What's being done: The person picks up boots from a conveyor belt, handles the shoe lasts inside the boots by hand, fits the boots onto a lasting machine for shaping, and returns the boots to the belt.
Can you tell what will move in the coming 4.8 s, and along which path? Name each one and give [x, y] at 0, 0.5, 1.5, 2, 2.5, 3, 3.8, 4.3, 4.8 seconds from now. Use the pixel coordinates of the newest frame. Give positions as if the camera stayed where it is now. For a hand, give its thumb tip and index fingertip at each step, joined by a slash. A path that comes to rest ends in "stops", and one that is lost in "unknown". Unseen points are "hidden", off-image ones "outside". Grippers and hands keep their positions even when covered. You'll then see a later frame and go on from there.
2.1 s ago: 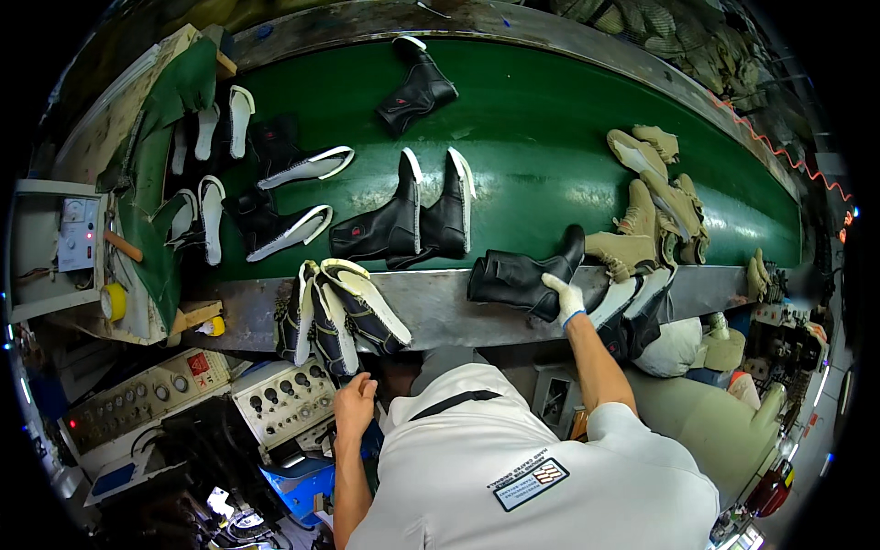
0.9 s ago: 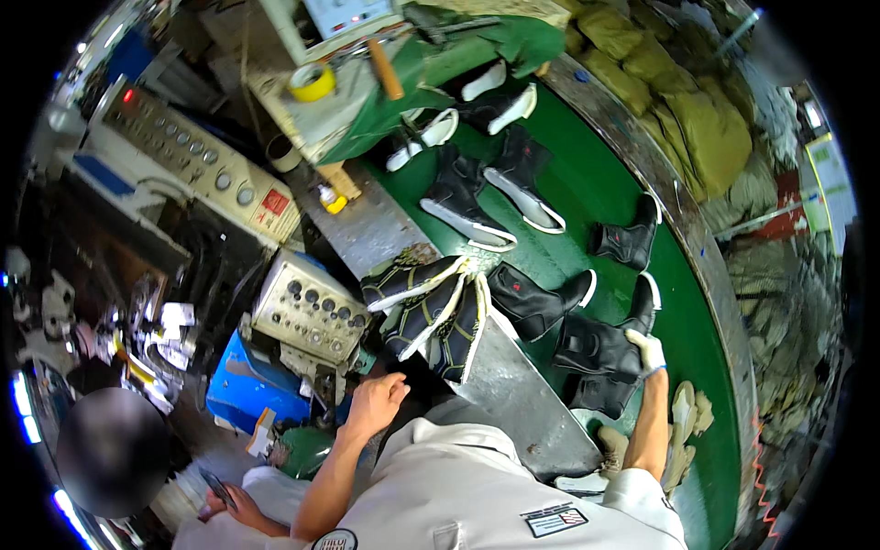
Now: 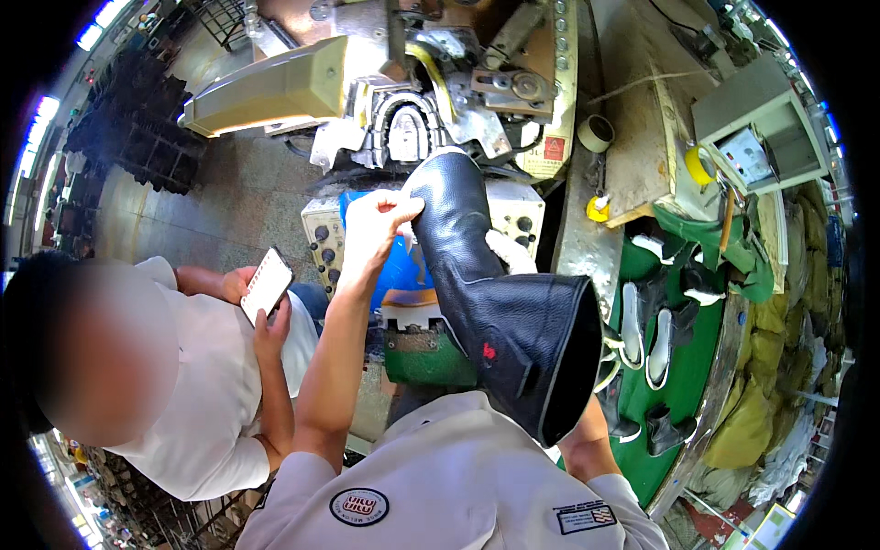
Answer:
black leather boot with red logo: [495, 296] [442, 236] [410, 223] [434, 241] [410, 235] [408, 222] [410, 228] [422, 220] [422, 220]
left hand: [421, 204]/[414, 204] [386, 179]/[376, 161] [392, 185]/[408, 187] [390, 178]/[385, 167] [395, 198]/[408, 194] [407, 197]/[405, 190] [383, 192]/[407, 199] [337, 238]/[353, 216] [455, 293]/[392, 230]
right hand: [499, 238]/[479, 238] [444, 177]/[435, 170] [430, 167]/[427, 170] [437, 168]/[433, 172] [431, 169]/[427, 173] [432, 168]/[420, 173] [431, 176]/[426, 182] [475, 225]/[471, 216] [550, 307]/[543, 292]

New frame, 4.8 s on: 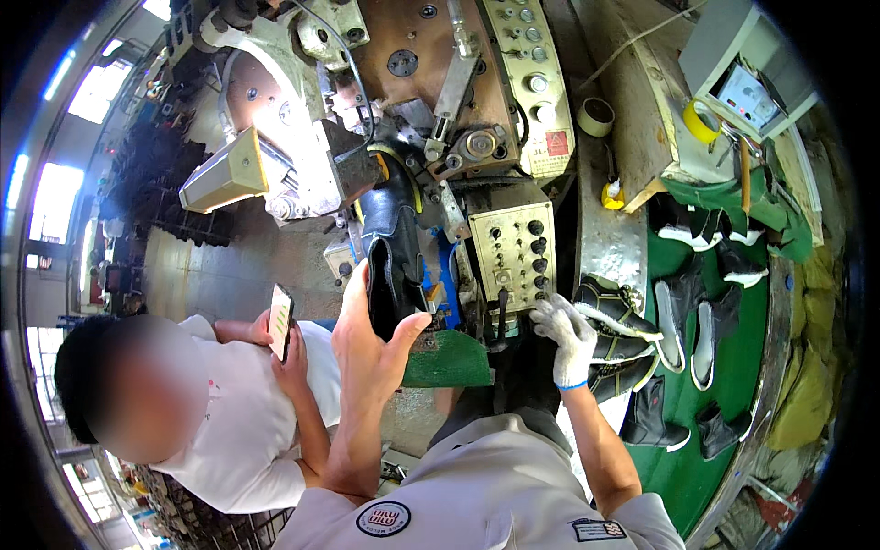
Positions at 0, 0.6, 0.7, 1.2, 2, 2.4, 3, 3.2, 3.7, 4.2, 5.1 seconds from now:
black leather boot with red logo: [392, 241] [393, 231] [394, 228] [387, 228] [431, 269] [445, 254] [431, 305] [442, 346] [459, 359] [473, 350] [469, 351]
left hand: [428, 314]/[367, 263] [385, 290]/[377, 278] [384, 290]/[376, 281] [380, 294]/[372, 284] [405, 339]/[380, 333] [347, 323]/[315, 294] [389, 302]/[395, 253] [383, 304]/[405, 270] [402, 316]/[426, 288] [420, 313]/[444, 288] [409, 321]/[434, 289]
right hand: [559, 311]/[555, 296] [576, 305]/[569, 294] [573, 301]/[566, 293] [530, 299]/[524, 288] [484, 275]/[449, 263] [467, 300]/[512, 208] [434, 389]/[500, 294] [498, 362]/[500, 275] [473, 327]/[459, 285] [509, 311]/[482, 286] [490, 328]/[481, 294]

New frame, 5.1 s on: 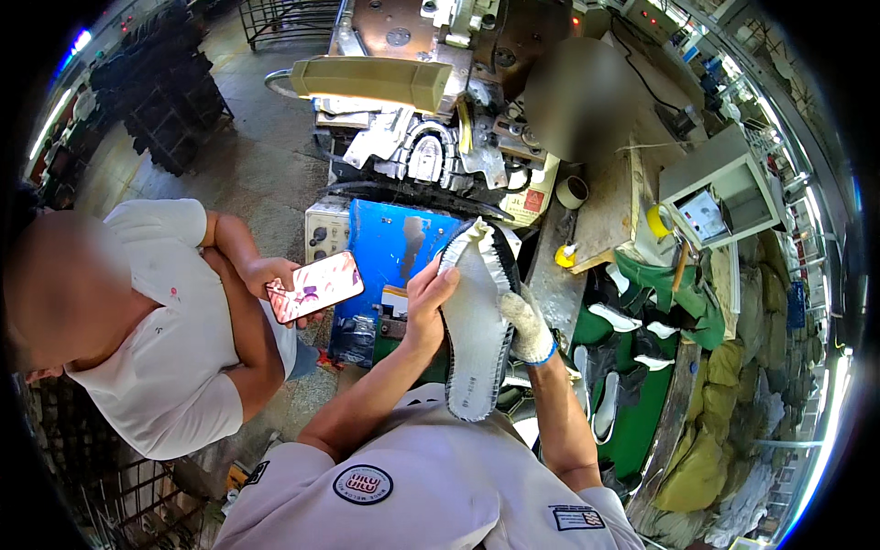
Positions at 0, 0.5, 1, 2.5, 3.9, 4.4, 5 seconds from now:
black leather boot with red logo: [477, 316] [470, 346] [469, 372] [506, 375] [514, 384] [514, 372] [515, 367]
left hand: [450, 270]/[466, 256] [440, 243]/[482, 271] [491, 305]/[499, 317] [526, 327]/[541, 334] [529, 378]/[541, 355] [532, 314]/[548, 319] [540, 326]/[545, 316]
right hand: [499, 301]/[483, 279] [473, 354]/[478, 293] [478, 367]/[473, 331] [500, 379]/[499, 343] [515, 387]/[508, 352] [538, 356]/[516, 325] [530, 360]/[515, 329]

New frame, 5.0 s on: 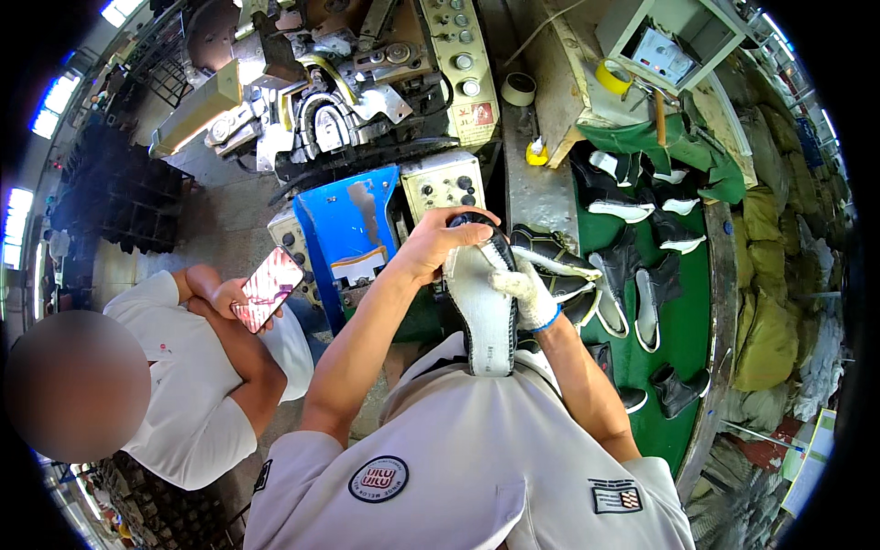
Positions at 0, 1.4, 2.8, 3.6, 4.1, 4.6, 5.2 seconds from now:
black leather boot with red logo: [483, 293] [491, 293] [493, 294] [606, 416] [542, 494] [534, 479] [621, 477]
left hand: [488, 236]/[495, 224] [485, 177]/[514, 204] [501, 197]/[515, 200] [593, 324]/[591, 312] [553, 345]/[549, 345] [536, 344]/[530, 345] [576, 341]/[569, 343]
right hand: [491, 279]/[475, 250] [523, 234]/[490, 225] [521, 240]/[490, 230] [591, 378]/[594, 355] [567, 458]/[568, 476] [538, 458]/[545, 474] [624, 445]/[633, 464]

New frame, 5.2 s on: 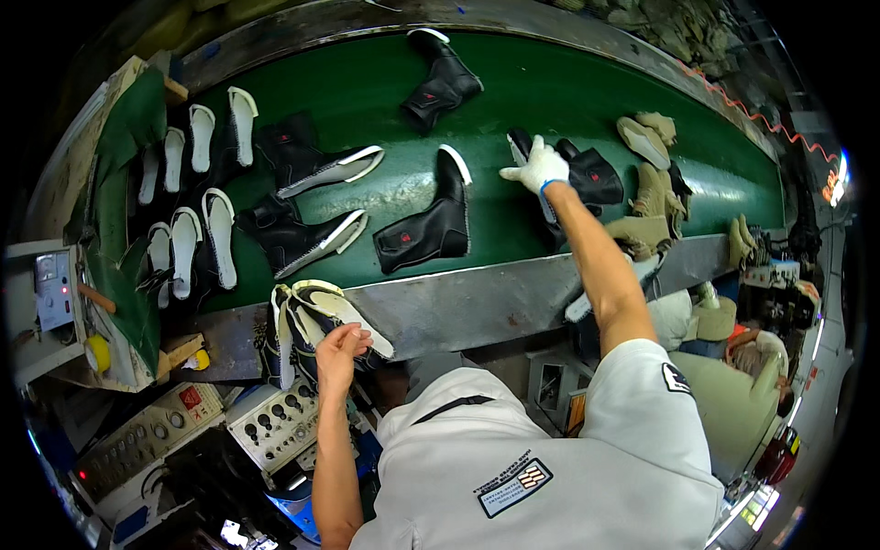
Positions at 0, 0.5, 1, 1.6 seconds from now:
black leather boot with red logo: [553, 183] [504, 199] [504, 199] hidden
black leather boot with red logo: [430, 225] [417, 225] [213, 518] outside
left hand: [356, 330]/[362, 327] [355, 370]/[358, 364] [252, 458]/[243, 444] outside
right hand: [506, 176]/[536, 149] [434, 211]/[445, 182] [267, 388]/[205, 391] [261, 517]/outside

